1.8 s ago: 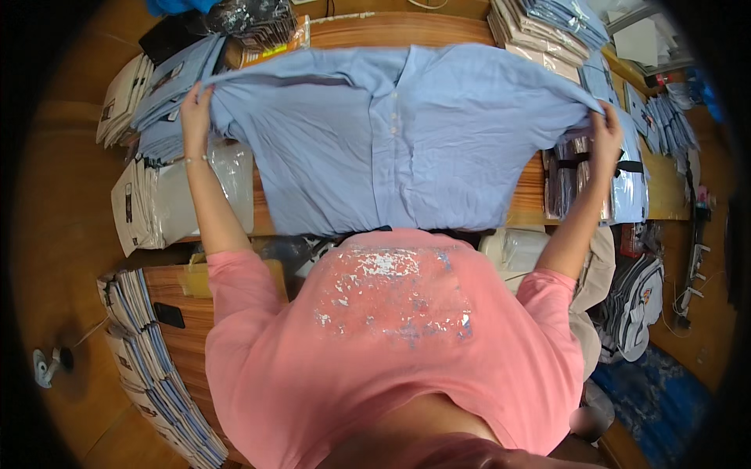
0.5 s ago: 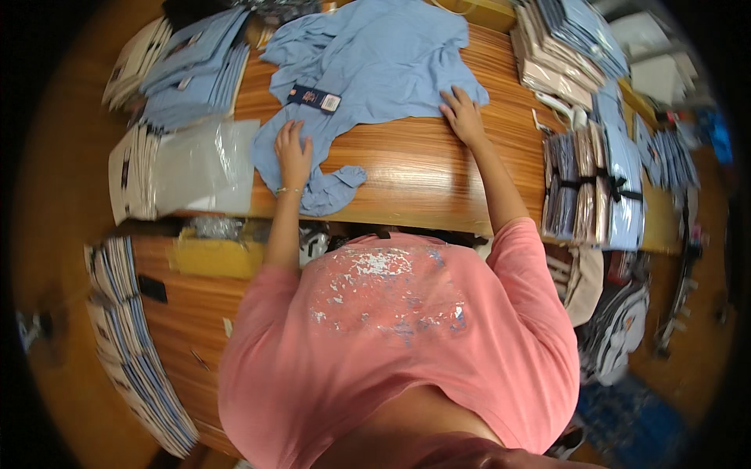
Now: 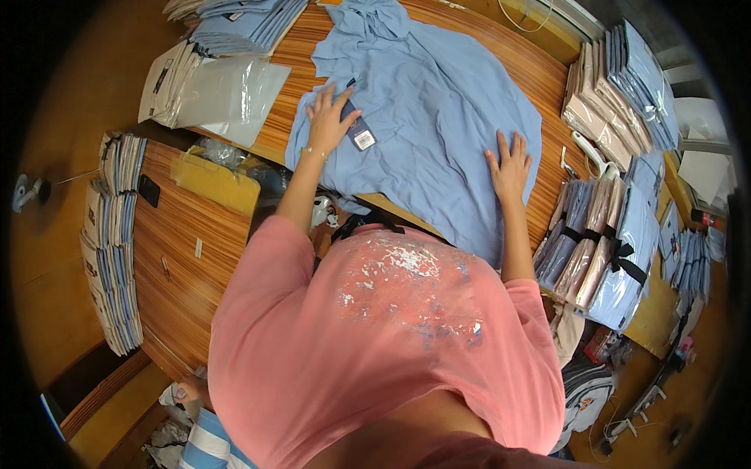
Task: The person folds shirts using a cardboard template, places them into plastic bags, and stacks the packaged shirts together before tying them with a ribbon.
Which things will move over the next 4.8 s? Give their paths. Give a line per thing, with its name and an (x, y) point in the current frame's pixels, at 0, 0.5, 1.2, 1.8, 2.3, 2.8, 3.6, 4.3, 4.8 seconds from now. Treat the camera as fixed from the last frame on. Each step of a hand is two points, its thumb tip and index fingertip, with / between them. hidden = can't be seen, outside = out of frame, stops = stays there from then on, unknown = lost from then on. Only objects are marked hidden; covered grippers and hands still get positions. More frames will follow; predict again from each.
light blue shirt: (432, 123) (433, 128) (395, 99) (393, 87) (405, 83) (400, 78) (336, 77) stops
left hand: (362, 118)/(350, 89) (344, 136)/(348, 117) (341, 51)/(340, 47) (316, 28)/(318, 32) (324, 30)/(322, 32) (329, 50)/(325, 38) (268, 132)/(265, 121) (220, 132)/(219, 127) (177, 93)/(173, 88)

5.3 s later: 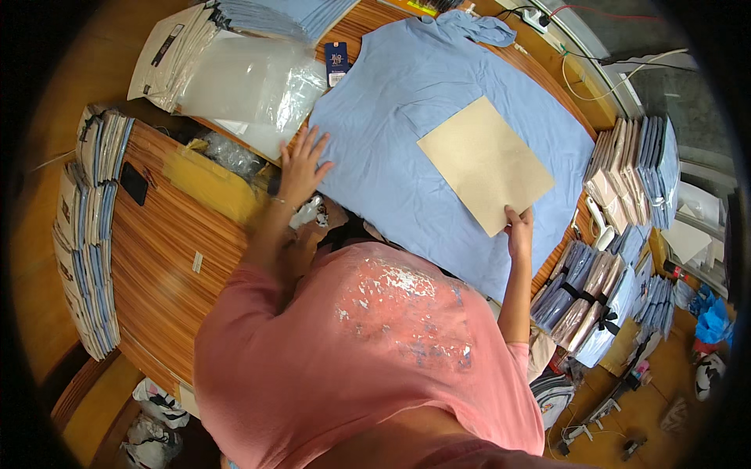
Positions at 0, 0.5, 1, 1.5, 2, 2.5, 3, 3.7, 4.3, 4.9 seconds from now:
light blue shirt: (428, 164) (428, 164) (428, 164) (428, 164) (428, 164) (474, 181) (577, 221) (554, 158) (537, 171) (411, 138)
tan cardboard sheet: (486, 165) (400, 111) (396, 107) (394, 109) (363, 107) stops
left hand: (332, 162)/(326, 134) (320, 147)/(320, 123) (365, 144)/(370, 121) (362, 143)/(362, 119) (360, 194)/(357, 184) (342, 194)/(350, 189) (390, 108)/(377, 77) (445, 114)/(448, 106) (431, 139)/(437, 121) (369, 125)/(365, 107)
right hand: (508, 207)/(513, 196) (438, 139)/(438, 128) (434, 139)/(459, 117) (429, 143)/(441, 119) (461, 210)/(469, 201) (496, 299)/(504, 297) (565, 260)/(562, 253) (555, 209)/(564, 209) (530, 211)/(550, 206) (499, 53)/(500, 50)

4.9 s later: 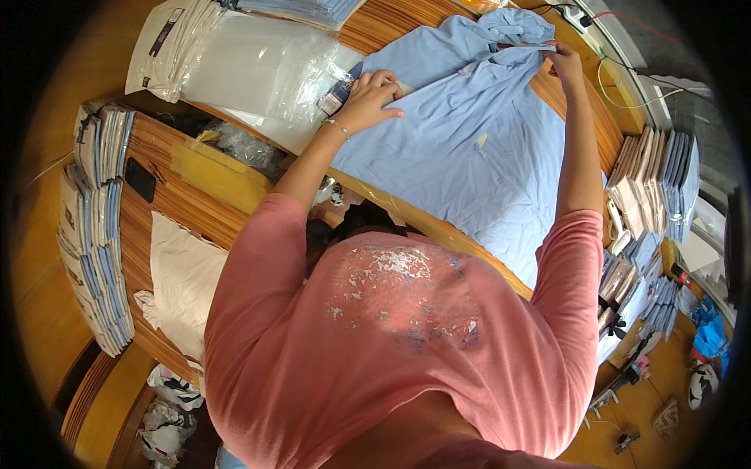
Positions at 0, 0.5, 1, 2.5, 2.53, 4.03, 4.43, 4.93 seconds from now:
light blue shirt: (458, 147) (511, 174) (558, 230) (578, 275) (573, 274) (545, 309) (502, 209) (517, 225)
left hand: (401, 116)/(396, 96) (388, 128)/(411, 142) (336, 141)/(340, 136) (369, 124)/(366, 104) (388, 138)/(388, 115) (458, 151)/(433, 165) (392, 118)/(385, 100) (481, 204)/(497, 177)
right hand: (540, 49)/(540, 46) (573, 227)/(569, 208) (527, 241)/(531, 227) (564, 285)/(567, 277) (561, 283)/(564, 276) (456, 326)/(448, 310) (552, 236)/(550, 240) (560, 243)/(574, 249)

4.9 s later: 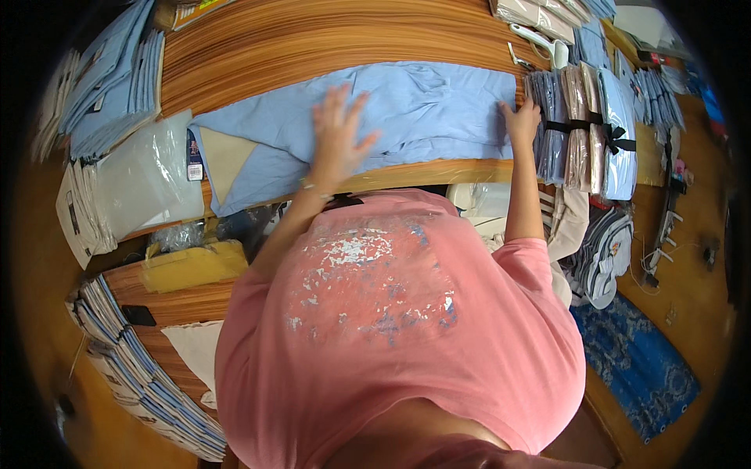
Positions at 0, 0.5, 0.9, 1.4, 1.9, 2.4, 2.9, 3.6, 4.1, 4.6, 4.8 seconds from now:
light blue shirt: (375, 120) (371, 123) (394, 121) (337, 133) (342, 133) (357, 131) (355, 128) (344, 126) (375, 56) (380, 124) (379, 123)
tan cardboard sheet: (225, 158) (225, 158) (225, 158) (225, 158) (233, 152) (306, 87) (311, 74) hidden hidden hidden hidden
left hand: (364, 129)/(354, 95) (427, 147)/(427, 135) (439, 147)/(435, 135) (401, 122)/(365, 93) (427, 167)/(414, 143) (282, 142)/(283, 134) (273, 133)/(271, 132) (275, 123)/(249, 130) (277, 82)/(257, 58) (316, 176)/(317, 163) (328, 162)/(320, 162)
right hand: (497, 103)/(517, 98) (492, 123)/(497, 111) (495, 119)/(490, 100) (452, 101)/(444, 86) (456, 91)/(446, 85) (355, 66)/(362, 61) (339, 56)/(338, 57) (331, 54)/(336, 39) (450, 34)/(455, 13) (445, 184)/(436, 177) (434, 171)/(433, 169)

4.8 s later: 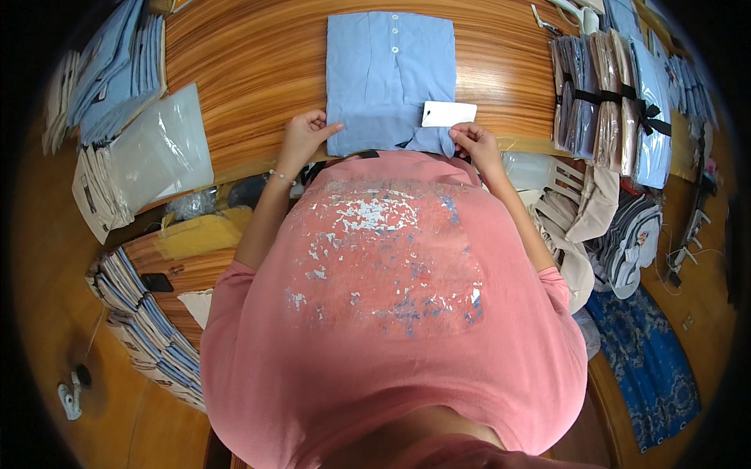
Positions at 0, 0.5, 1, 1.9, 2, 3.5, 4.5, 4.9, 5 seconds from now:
left hand: (338, 126)/(330, 126) (341, 142)/(344, 136) (339, 145)/(334, 138) (404, 168)/(415, 160) (398, 166)/(405, 159) (333, 39)/(367, 37) (325, 1)/(346, 7) (320, 10)/(326, 4) (318, 12)/(324, 5)
right hand: (453, 134)/(452, 132) (442, 146)/(442, 149) (443, 147)/(452, 142) (418, 37)/(392, 33) (417, 37)/(394, 24) outside outside outside (439, 7)/(432, 2)

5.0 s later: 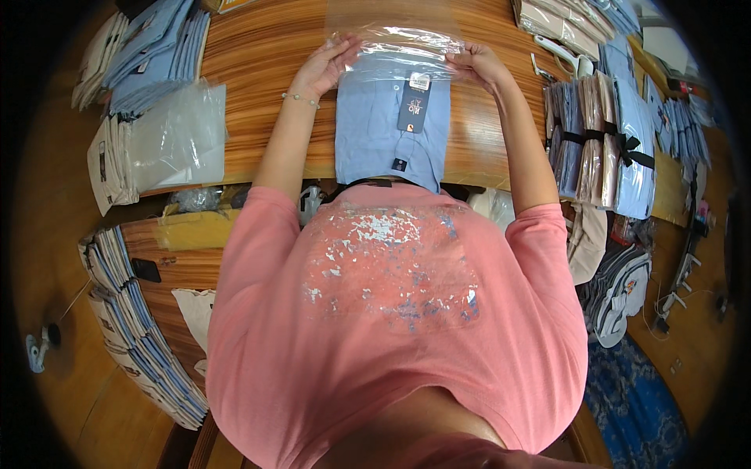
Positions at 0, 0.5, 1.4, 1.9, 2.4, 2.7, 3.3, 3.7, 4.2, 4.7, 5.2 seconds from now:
clear plastic bag: (397, 33) (379, 12) (398, 14) (406, 16) (402, 13) (403, 10) (404, 16) (401, 14) (401, 31) (393, 74) (390, 105)
left hand: (346, 42)/(352, 36) (351, 45)/(346, 42) (361, 59)/(358, 49) (362, 52)/(356, 43) (359, 45)/(359, 39) (351, 24)/(351, 26) (360, 51)/(357, 51) (355, 58)/(354, 54) (353, 74)/(349, 71) (346, 128)/(344, 123) (346, 167)/(345, 164)
right hand: (448, 51)/(444, 47) (430, 57)/(429, 53) (446, 64)/(449, 65) (448, 71)/(446, 70) (450, 64)/(451, 62) (451, 49)/(452, 48) (447, 68)/(453, 69) (451, 70)/(456, 70) (449, 88)/(456, 91) (441, 136)/(446, 137) (436, 174)/(436, 174)

